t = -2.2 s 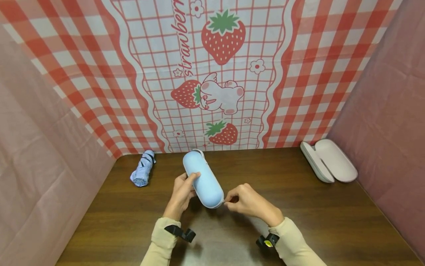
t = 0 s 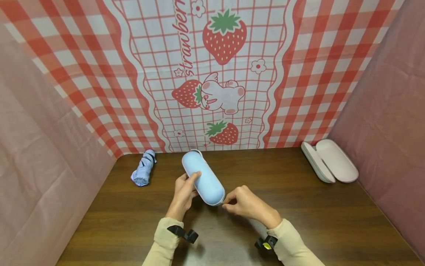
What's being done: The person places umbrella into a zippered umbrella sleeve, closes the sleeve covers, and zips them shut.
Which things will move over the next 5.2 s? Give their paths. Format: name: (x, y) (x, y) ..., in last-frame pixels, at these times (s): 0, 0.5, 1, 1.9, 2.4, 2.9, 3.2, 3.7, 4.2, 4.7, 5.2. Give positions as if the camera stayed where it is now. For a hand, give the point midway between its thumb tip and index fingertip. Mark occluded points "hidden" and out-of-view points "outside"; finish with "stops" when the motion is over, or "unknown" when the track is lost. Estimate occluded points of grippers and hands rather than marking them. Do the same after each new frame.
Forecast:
light blue zippered umbrella case: (203, 178) (203, 178) (203, 177) (203, 178) (205, 178) (205, 177) (211, 181) (217, 182) (220, 184) (222, 186) (226, 195)
left hand: (203, 171) (202, 171) (201, 170) (203, 170) (204, 171) (204, 171) (211, 174) (216, 175) (212, 176) (205, 175) (219, 186)
right hand: (227, 206) (226, 207) (225, 207) (224, 209) (221, 211) (236, 199) (233, 183) (229, 187) (233, 188) (240, 178) (243, 178)

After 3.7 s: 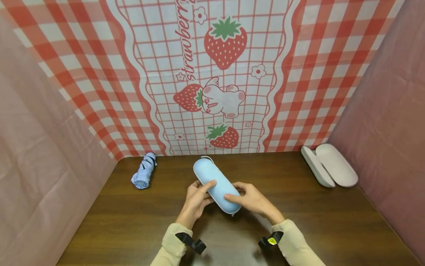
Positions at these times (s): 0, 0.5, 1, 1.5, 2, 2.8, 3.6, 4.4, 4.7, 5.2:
light blue zippered umbrella case: (217, 185) (220, 188) (222, 190) (226, 199) (229, 223) (229, 228) (229, 224) (231, 230) stops
left hand: (216, 178) (212, 180) (205, 179) (219, 189) (232, 202) (238, 212) (235, 208) stops
right hand: (230, 190) (233, 191) (240, 182) (243, 182) (238, 192) (241, 187) stops

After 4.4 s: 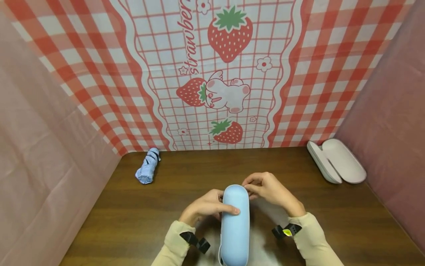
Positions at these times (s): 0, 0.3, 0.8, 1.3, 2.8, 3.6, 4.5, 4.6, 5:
light blue zippered umbrella case: (235, 225) (236, 225) (235, 224) (235, 225) (226, 225) (224, 220) (224, 217) (224, 218) (226, 220)
left hand: (241, 206) (241, 206) (239, 204) (240, 206) (232, 204) (232, 199) stops

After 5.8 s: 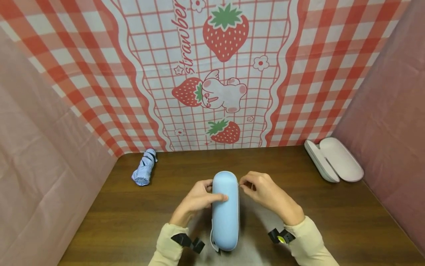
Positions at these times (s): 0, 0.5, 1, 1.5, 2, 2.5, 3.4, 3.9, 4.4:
light blue zippered umbrella case: (226, 211) (225, 209) (227, 210) (227, 210) (227, 211) (226, 209) (225, 203) stops
left hand: (229, 190) (228, 188) (229, 188) (229, 188) (229, 188) (228, 187) (226, 181) stops

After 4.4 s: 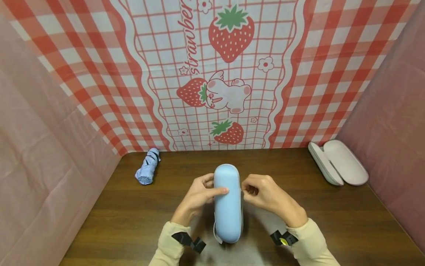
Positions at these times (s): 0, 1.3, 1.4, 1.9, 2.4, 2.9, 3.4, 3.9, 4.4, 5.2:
left hand: (229, 181) (228, 179) (228, 179) (226, 178) (227, 178) (226, 177) (225, 177) (224, 177) stops
right hand: (249, 191) (248, 193) (248, 193) (247, 195) (247, 196) (248, 197) (247, 198) (246, 200) stops

